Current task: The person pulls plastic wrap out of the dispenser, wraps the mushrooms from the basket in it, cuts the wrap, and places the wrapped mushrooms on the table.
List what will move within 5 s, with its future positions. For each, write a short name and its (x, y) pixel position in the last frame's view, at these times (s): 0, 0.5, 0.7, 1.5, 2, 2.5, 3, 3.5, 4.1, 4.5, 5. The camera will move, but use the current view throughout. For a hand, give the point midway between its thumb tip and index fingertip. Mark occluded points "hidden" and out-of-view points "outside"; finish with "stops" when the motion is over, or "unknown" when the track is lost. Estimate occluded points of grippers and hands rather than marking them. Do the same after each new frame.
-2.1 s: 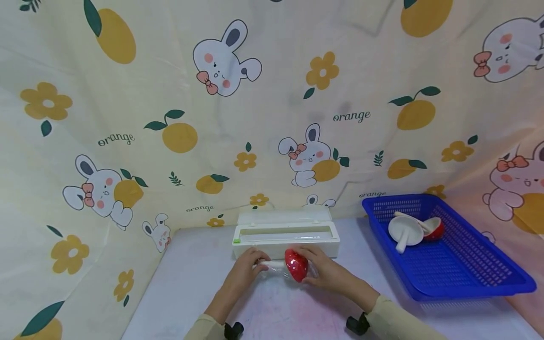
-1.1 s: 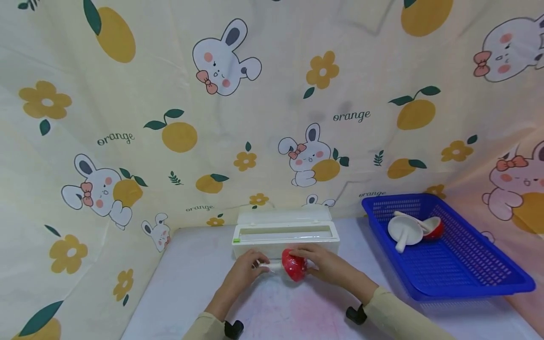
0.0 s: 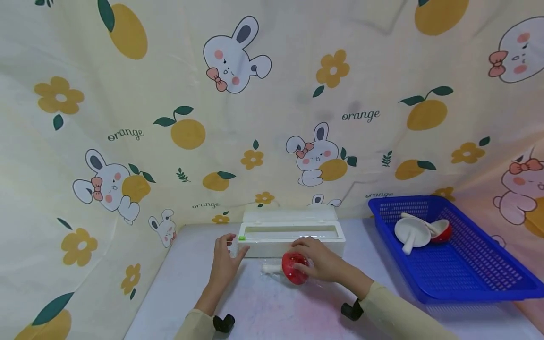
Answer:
right hand: (296, 261) (291, 250) (287, 244) (271, 236) (259, 234) (253, 237) (251, 237) (250, 238) (249, 238) (251, 238) (257, 239)

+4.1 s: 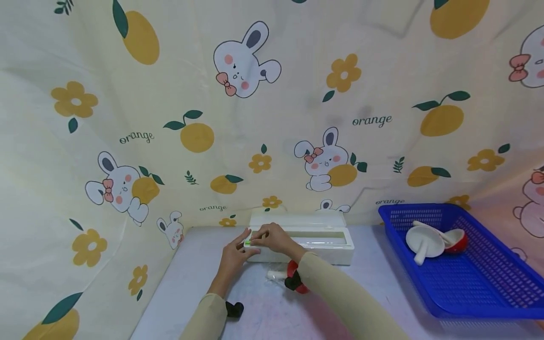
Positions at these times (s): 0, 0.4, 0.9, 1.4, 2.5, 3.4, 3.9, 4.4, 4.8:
clear plastic wrap sheet: (280, 272) (280, 272) (280, 272) (280, 272) (280, 272) (280, 272) (301, 273) (305, 282) (304, 283)
green slide cutter: (247, 243) (251, 243) (257, 242) (262, 243) (338, 245) (348, 243) stops
left hand: (260, 239) (260, 239) (260, 239) (260, 239) (260, 239) (261, 239) (266, 248) (273, 264) (280, 278)
right hand: (256, 242) (258, 243) (264, 243) (270, 244) (345, 246) (353, 246) (344, 251) (334, 268) (323, 281)

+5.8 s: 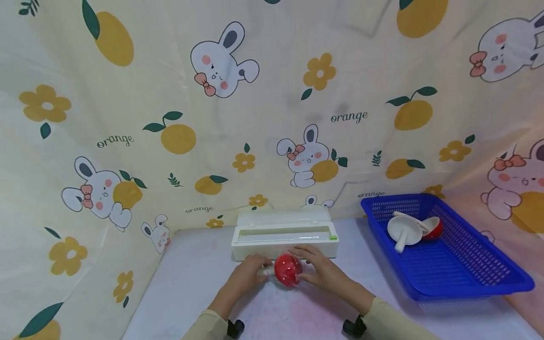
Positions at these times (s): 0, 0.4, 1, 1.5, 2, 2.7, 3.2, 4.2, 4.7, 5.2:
red-capped toy mushroom: (285, 270) (287, 272) (287, 272) (283, 266) (283, 268) (282, 263) (283, 258) (287, 256) (291, 259) (294, 260)
clear plastic wrap sheet: (283, 270) (284, 272) (283, 273) (279, 269) (279, 269) (279, 266) (280, 261) (284, 258) (286, 260) (289, 263)
left hand: (275, 272) (274, 270) (275, 271) (269, 268) (268, 267) (267, 265) (271, 264) (270, 261) (271, 263) (277, 262)
right hand: (297, 264) (294, 268) (295, 267) (297, 263) (304, 267) (304, 261) (300, 257) (302, 254) (302, 259) (303, 255)

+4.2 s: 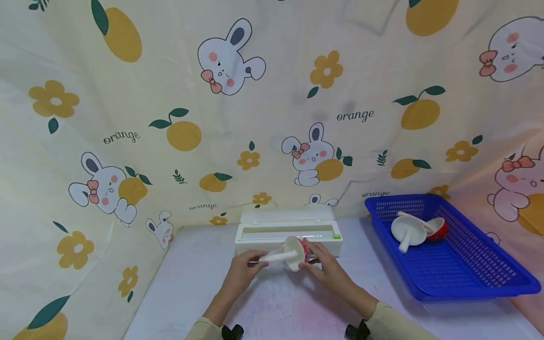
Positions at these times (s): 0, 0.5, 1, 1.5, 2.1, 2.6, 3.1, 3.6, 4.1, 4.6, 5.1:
red-capped toy mushroom: (291, 254) (294, 258) (298, 258) (296, 259) (293, 259) (290, 263) (283, 264) (257, 250) (225, 235) (213, 229) (218, 225)
clear plastic wrap sheet: (287, 256) (290, 259) (292, 261) (292, 261) (289, 261) (286, 265) (281, 265) (256, 251) (225, 238) (213, 234) (218, 230)
left hand: (274, 259) (274, 261) (281, 260) (283, 263) (280, 261) (279, 269) (269, 269) (247, 261) (221, 250) (210, 244) (218, 239)
right hand: (306, 252) (306, 257) (307, 253) (306, 255) (304, 255) (302, 258) (299, 262) (318, 253) (332, 237) stops

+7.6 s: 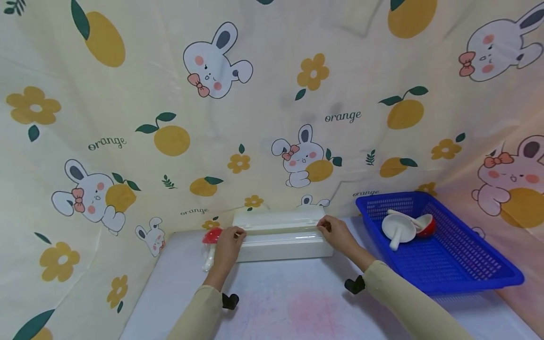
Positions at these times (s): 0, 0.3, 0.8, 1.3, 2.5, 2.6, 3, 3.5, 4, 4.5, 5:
clear plastic wrap sheet: (281, 235) (282, 234) (281, 233) (279, 227) (278, 214) (279, 213) (278, 208) (277, 208) (277, 217) (278, 232) (278, 252)
left hand: (251, 234) (250, 232) (248, 228) (246, 222) (241, 200) (241, 198) (238, 190) (235, 189) (232, 204) (228, 228) (231, 256)
right hand: (324, 228) (323, 225) (323, 223) (323, 216) (325, 191) (325, 189) (326, 179) (328, 178) (330, 193) (334, 219) (336, 254)

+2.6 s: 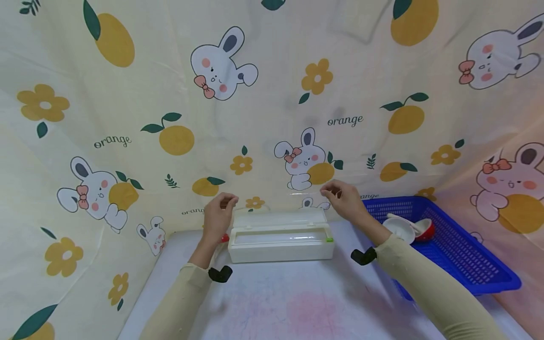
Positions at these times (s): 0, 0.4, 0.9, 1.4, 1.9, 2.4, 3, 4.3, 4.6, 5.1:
clear plastic wrap sheet: (280, 214) (279, 209) (279, 209) (279, 217) (279, 232) (279, 253) (278, 273) (284, 289) (285, 292) (287, 293)
left hand: (243, 198) (240, 190) (237, 190) (234, 204) (231, 227) (232, 255) (235, 288) (248, 308) stops
right hand: (326, 191) (328, 181) (329, 180) (331, 195) (335, 221) (337, 255) (331, 299) (338, 327) (337, 323) (341, 310)

